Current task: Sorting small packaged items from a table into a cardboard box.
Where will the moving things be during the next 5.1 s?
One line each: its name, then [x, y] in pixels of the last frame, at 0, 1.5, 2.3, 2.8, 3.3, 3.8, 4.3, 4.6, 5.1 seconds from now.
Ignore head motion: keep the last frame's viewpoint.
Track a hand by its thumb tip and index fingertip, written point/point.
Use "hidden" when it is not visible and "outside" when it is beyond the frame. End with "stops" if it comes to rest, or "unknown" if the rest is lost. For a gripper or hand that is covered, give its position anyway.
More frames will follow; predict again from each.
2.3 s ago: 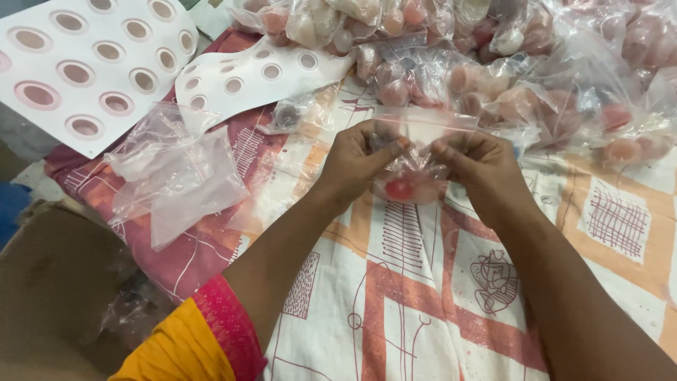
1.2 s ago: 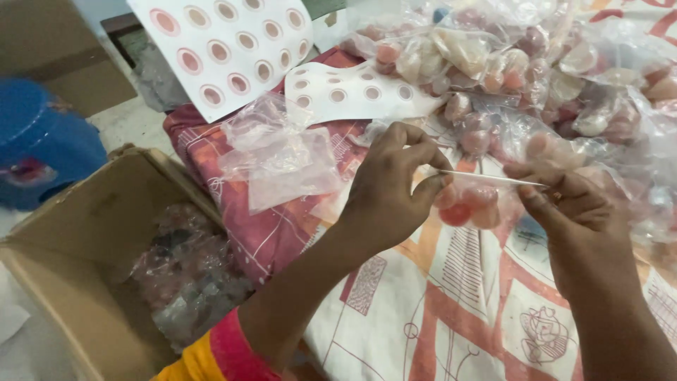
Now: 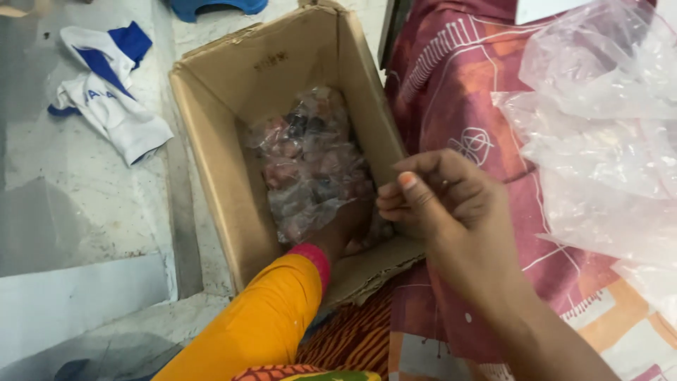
left hand: [371, 220]/[369, 190] outside outside outside outside outside outside outside outside
right hand: [407, 179]/[398, 174] outside outside outside outside outside outside outside outside

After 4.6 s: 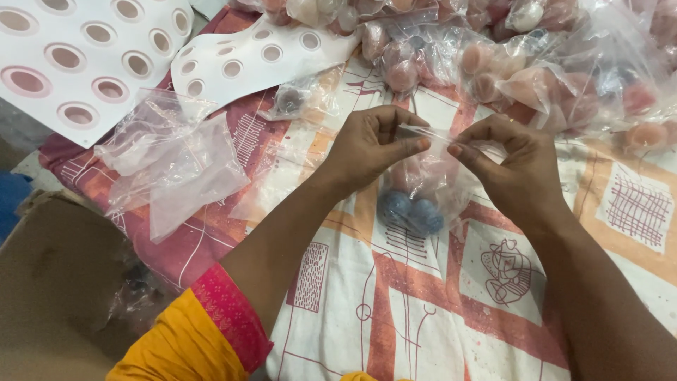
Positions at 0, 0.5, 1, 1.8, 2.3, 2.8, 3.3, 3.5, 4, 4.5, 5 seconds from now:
left hand: [422, 142]/[425, 127] [421, 139]/[422, 130] [428, 149]/[425, 139] [426, 146]/[423, 138] [410, 135]/[408, 129] [399, 119]/[399, 115] [392, 114]/[392, 112] [406, 129]/[407, 123] [406, 127]/[405, 127] [410, 129]/[411, 128] [412, 131]/[414, 127]
right hand: [453, 150]/[457, 146] [452, 150]/[458, 147] [445, 155]/[449, 144] [453, 152]/[461, 150] [466, 147]/[478, 149] [492, 136]/[499, 133] [492, 138]/[493, 137] [490, 138]/[488, 138] [482, 143]/[487, 142] [483, 139]/[483, 142] [485, 138]/[483, 143]

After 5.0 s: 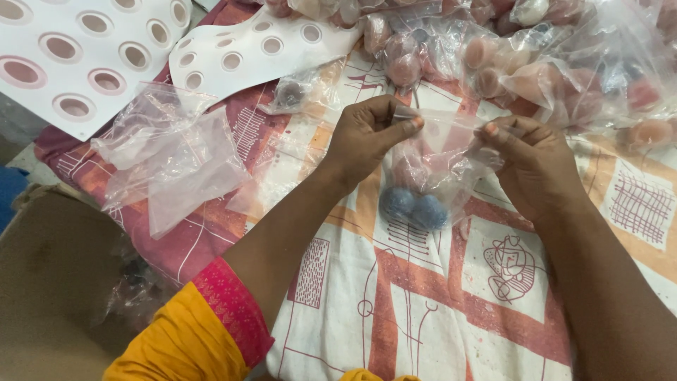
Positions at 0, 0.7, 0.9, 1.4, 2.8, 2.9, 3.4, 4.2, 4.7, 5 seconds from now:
left hand: [416, 124]/[417, 120] [432, 138]/[433, 127] [431, 137]/[433, 131] [439, 147]/[437, 124] [429, 136]/[430, 135] [429, 135]/[428, 136] [428, 135]/[430, 135] [430, 135]/[431, 136] [429, 140]/[429, 133] [423, 130]/[423, 123]
right hand: [489, 132]/[488, 137] [476, 142]/[474, 138] [476, 142]/[475, 137] [468, 148]/[472, 143] [472, 143]/[475, 140] [474, 142]/[474, 139] [472, 141]/[474, 139] [469, 143]/[474, 139] [471, 143]/[475, 140] [491, 132]/[497, 128]

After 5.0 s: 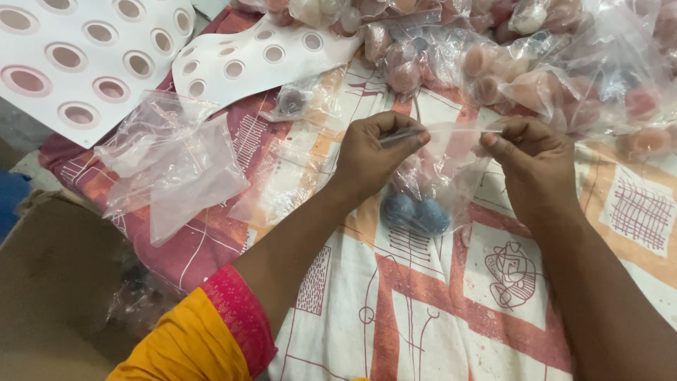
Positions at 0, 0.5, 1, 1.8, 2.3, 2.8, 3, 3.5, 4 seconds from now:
left hand: [423, 138]/[423, 131] [425, 141]/[426, 136] [427, 142]/[427, 137] [433, 150]/[436, 142] [438, 153]/[440, 146] [435, 148]/[438, 143] [434, 149]/[436, 144] [440, 157]/[439, 146] [441, 155]/[441, 146]
right hand: [490, 140]/[495, 136] [493, 136]/[499, 137] [490, 135]/[492, 132] [476, 143]/[478, 143] [468, 151]/[471, 149] [478, 146]/[479, 144] [476, 145]/[476, 145] [466, 154]/[467, 149] [461, 155]/[462, 154]

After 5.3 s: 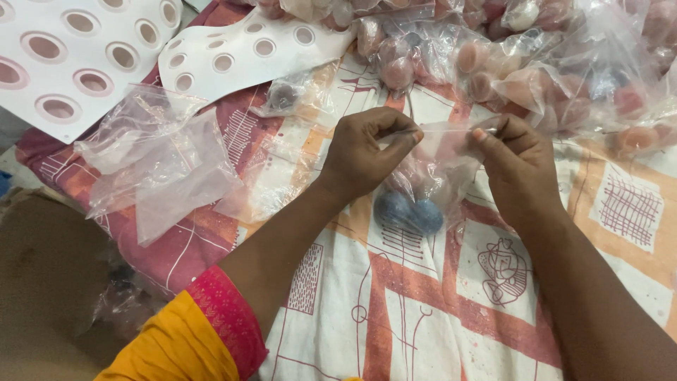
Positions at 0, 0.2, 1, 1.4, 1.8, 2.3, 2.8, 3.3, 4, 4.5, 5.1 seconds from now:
clear zip bag with blue and pink pieces: [425, 180] [425, 181] [419, 159] [404, 157] [393, 171] [297, 242] outside outside outside hidden hidden
clear zip bag with one dark grey piece: [294, 96] [294, 96] [294, 96] [294, 96] [294, 96] [294, 96] [294, 96] [294, 96] [294, 96] [294, 96] [322, 103]
left hand: [417, 136]/[416, 133] [418, 140]/[415, 140] [391, 116]/[376, 94] [380, 111]/[359, 95] [377, 109]/[361, 92] [225, 173]/[235, 154] outside [202, 326]/[206, 314] [165, 335]/[160, 331] [110, 267]/[95, 237] [273, 129]/[260, 101]
right hand: [479, 135]/[476, 136] [482, 135]/[483, 133] [479, 131]/[503, 125] [451, 155]/[450, 134] [448, 157]/[447, 138] unknown

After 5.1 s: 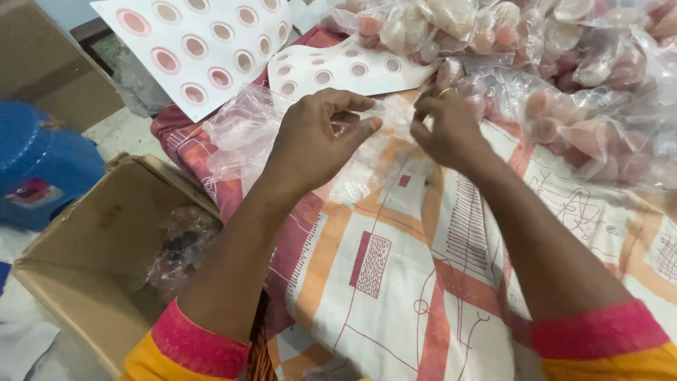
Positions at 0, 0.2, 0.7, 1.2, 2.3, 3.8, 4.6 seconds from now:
clear zip bag with one dark grey piece: [400, 114] [472, 148] [482, 141] [489, 133] [452, 147] [349, 109] [349, 109]
clear zip bag with peach and cream pieces: hidden hidden outside outside outside [552, 144] [471, 156]
left hand: [378, 121]/[368, 101] [429, 135]/[415, 82] [461, 119]/[464, 121] [450, 112]/[457, 121] [435, 122]/[427, 130] [478, 147]/[476, 105] [455, 144]/[462, 144]
right hand: [418, 124]/[420, 124] [491, 105]/[475, 108] [520, 125]/[510, 124] [530, 118]/[515, 124] [485, 147]/[483, 149] [587, 134]/[585, 131] [566, 87]/[571, 82]

